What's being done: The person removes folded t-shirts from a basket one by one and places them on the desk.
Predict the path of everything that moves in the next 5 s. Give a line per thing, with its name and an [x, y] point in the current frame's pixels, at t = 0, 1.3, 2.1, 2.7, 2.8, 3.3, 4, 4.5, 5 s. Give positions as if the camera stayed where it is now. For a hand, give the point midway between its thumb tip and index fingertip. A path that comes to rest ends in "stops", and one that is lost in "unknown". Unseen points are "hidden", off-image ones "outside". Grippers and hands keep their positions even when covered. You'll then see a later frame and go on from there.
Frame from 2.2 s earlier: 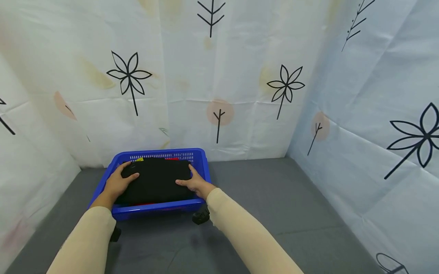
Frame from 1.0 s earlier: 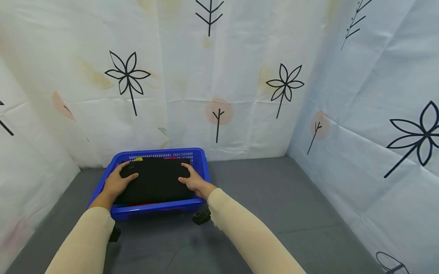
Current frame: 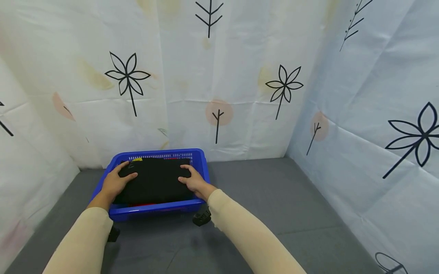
folded black t-shirt: [155, 180] [155, 174] [164, 168] [168, 164] [169, 164] [177, 162] [193, 164] [204, 165] [216, 165]
left hand: [129, 167] [128, 159] [136, 152] [140, 149] [141, 149] [150, 147] [166, 149] [179, 150] [190, 153]
right hand: [177, 173] [180, 164] [189, 157] [194, 152] [195, 152] [203, 150] [218, 153] [229, 155] [239, 156]

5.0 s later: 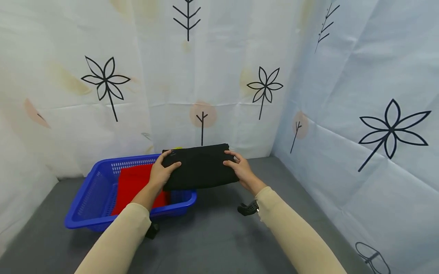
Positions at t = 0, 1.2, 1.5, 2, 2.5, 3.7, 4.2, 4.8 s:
folded black t-shirt: [200, 167] [220, 167] [225, 168] [234, 169] [233, 174] [228, 176] stops
left hand: [174, 156] [196, 158] [201, 158] [209, 162] [210, 167] [206, 172] [206, 173] [209, 168]
right hand: [223, 157] [243, 157] [248, 158] [254, 159] [253, 164] [248, 170] [248, 172] [250, 169]

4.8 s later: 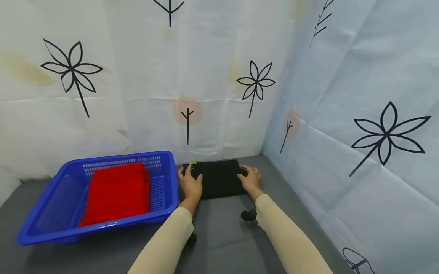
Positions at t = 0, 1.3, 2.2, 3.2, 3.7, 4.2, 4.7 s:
left hand: [194, 170] [95, 166] [93, 179] stops
right hand: [238, 171] [150, 175] [136, 195] stops

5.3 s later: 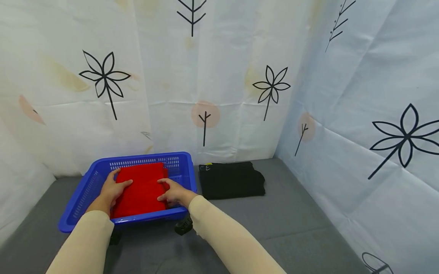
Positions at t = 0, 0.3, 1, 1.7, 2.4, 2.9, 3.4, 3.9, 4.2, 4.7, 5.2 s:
folded red t-shirt: [141, 189] [141, 189] [140, 188] [138, 184] [139, 182] [140, 183] [143, 182] [146, 185] [150, 188] [153, 191] [159, 198]
left hand: [121, 175] [120, 175] [119, 172] [116, 166] [119, 159] [123, 159] [128, 159] [131, 160] [134, 163] [137, 167] [142, 173]
right hand: [156, 193] [155, 193] [152, 193] [150, 186] [151, 183] [154, 182] [158, 181] [163, 180] [167, 184] [170, 189] [177, 199]

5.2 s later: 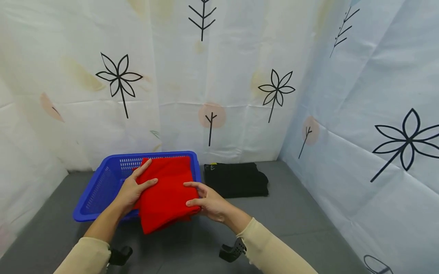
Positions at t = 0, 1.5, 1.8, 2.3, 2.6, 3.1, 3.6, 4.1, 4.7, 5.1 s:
folded red t-shirt: [167, 192] [186, 204] [192, 204] [203, 205] [213, 205] [226, 207] [240, 210] [248, 214] [256, 217] [258, 219]
left hand: [151, 169] [168, 178] [174, 179] [186, 180] [196, 180] [209, 182] [224, 187] [230, 193] [239, 197] [241, 200]
right hand: [183, 194] [203, 206] [210, 207] [222, 209] [230, 209] [245, 211] [258, 215] [264, 216] [274, 219] [276, 220]

